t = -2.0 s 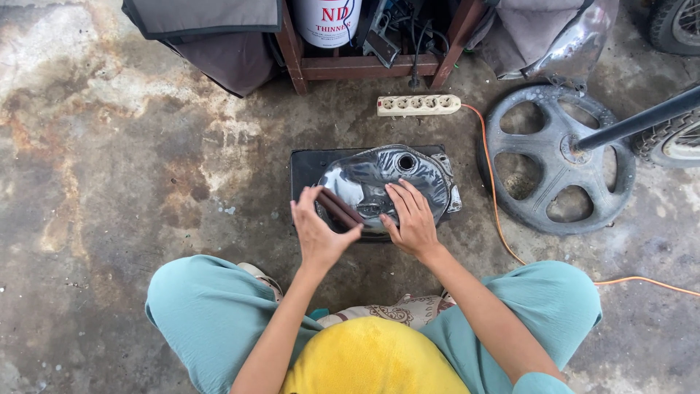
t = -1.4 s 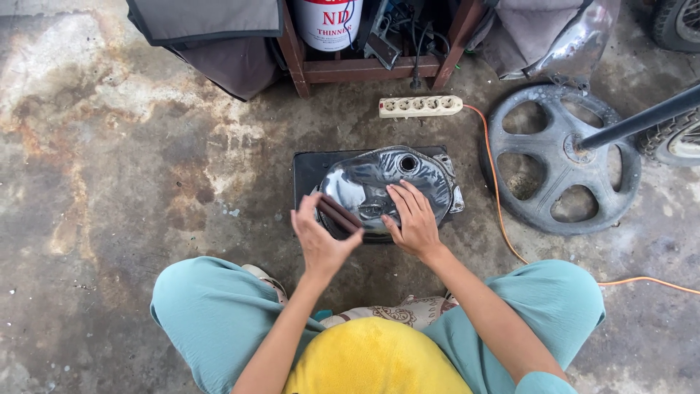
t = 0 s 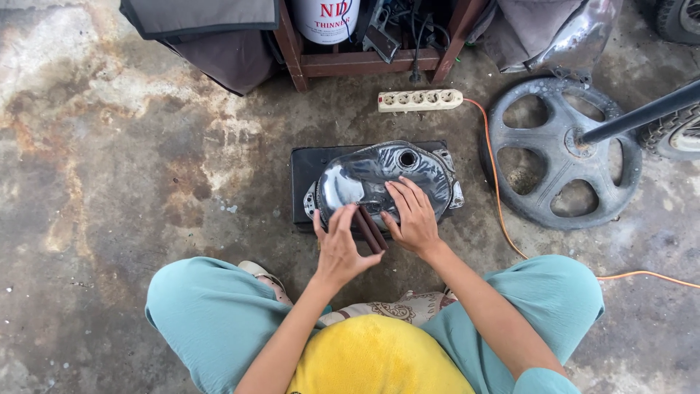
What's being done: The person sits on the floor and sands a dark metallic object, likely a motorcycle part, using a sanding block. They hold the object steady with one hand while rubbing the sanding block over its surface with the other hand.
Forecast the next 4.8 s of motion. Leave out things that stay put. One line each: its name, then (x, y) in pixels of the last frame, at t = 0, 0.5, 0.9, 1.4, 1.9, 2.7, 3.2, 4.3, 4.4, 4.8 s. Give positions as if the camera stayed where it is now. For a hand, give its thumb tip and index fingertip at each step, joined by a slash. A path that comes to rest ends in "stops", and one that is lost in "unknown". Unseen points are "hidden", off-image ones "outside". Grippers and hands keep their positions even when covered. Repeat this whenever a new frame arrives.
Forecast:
dark brown sanding block: (370, 229) (357, 219) (358, 218) (341, 207) (328, 206) (341, 208) (342, 208) (358, 220) (361, 224) (365, 224)
left hand: (380, 247)/(351, 202) (372, 239)/(332, 198) (372, 238)/(335, 197) (360, 225)/(316, 190) (358, 222)/(309, 190) (362, 226)/(318, 190) (363, 226)/(320, 192) (371, 241)/(340, 198) stops

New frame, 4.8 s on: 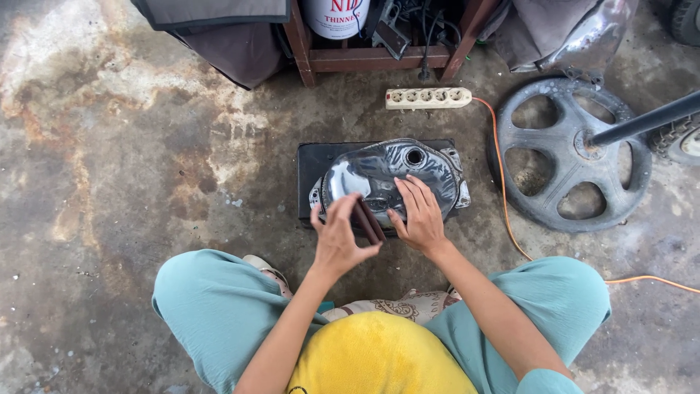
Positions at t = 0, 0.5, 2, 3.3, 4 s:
dark brown sanding block: (370, 221) (347, 200) (365, 213) (346, 206) (367, 217)
left hand: (379, 239)/(351, 192) (367, 222)/(326, 182) (380, 232)/(343, 188) (371, 226)/(330, 187) (381, 236)/(349, 194)

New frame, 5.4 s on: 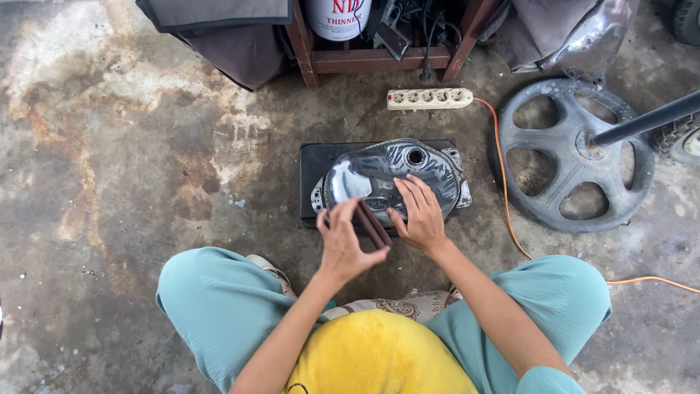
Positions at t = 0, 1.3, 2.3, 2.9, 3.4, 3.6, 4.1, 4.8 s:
dark brown sanding block: (373, 224) (351, 208) (368, 223) (363, 219) (348, 205) (379, 234) (372, 226) (342, 204)
left hand: (384, 245)/(354, 198) (371, 228)/(333, 186) (381, 243)/(349, 196) (378, 239)/(347, 192) (369, 226)/(329, 184) (387, 253)/(363, 205) (383, 244)/(355, 197) (365, 223)/(323, 183)

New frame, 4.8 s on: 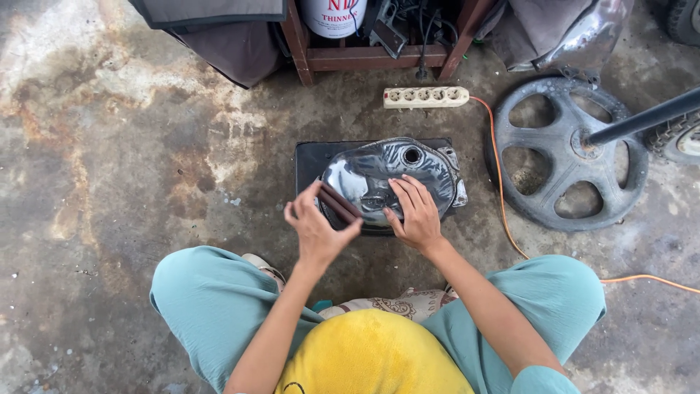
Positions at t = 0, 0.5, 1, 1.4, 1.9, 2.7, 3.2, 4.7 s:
dark brown sanding block: (339, 205) (359, 215) (367, 222) (364, 219) (357, 211) (364, 216) (351, 206) (358, 211)
left hand: (362, 223)/(320, 183) (373, 236)/(342, 191) (379, 239)/(344, 193) (378, 238)/(342, 192) (374, 230)/(336, 186) (378, 235)/(343, 190) (369, 227)/(331, 183) (375, 233)/(337, 188)

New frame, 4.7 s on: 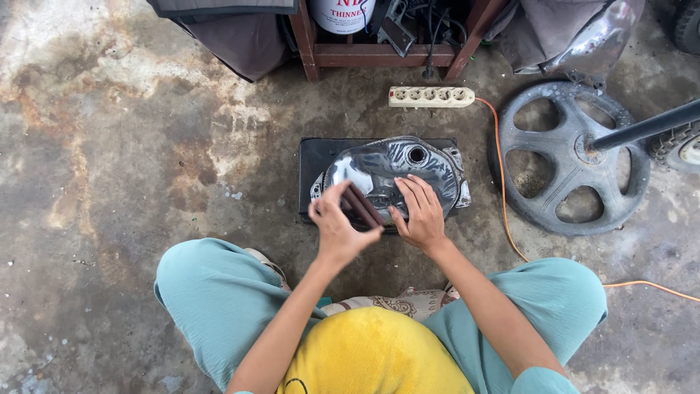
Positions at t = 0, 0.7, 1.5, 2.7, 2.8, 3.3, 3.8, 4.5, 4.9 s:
dark brown sanding block: (363, 207) (345, 192) (346, 191) (369, 210) (352, 198) (360, 204) (346, 185) (359, 193) (357, 191)
left hand: (379, 229)/(344, 183) (366, 215)/(327, 174) (367, 216)/(326, 174) (380, 233)/(350, 186) (372, 224)/(336, 180) (373, 226)/(343, 179) (362, 211)/(328, 164) (370, 221)/(342, 164) (369, 221)/(339, 162)

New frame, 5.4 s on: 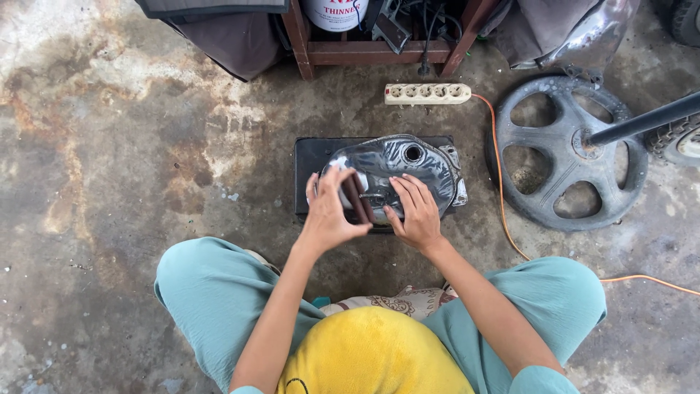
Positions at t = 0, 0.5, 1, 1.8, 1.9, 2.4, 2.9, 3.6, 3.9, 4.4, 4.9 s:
dark brown sanding block: (359, 199) (365, 206) (364, 203) (348, 193) (362, 203) (363, 206) (346, 187) (367, 203) (352, 192) (366, 200) (367, 203)
left hand: (369, 228)/(342, 165) (366, 236)/(348, 169) (374, 240)/(346, 167) (364, 222)/(336, 161) (373, 231)/(348, 167) (372, 232)/(350, 171) (361, 216)/(330, 163) (379, 227)/(353, 172) (372, 217)/(336, 165) (378, 223)/(347, 169) (380, 225)/(351, 173)

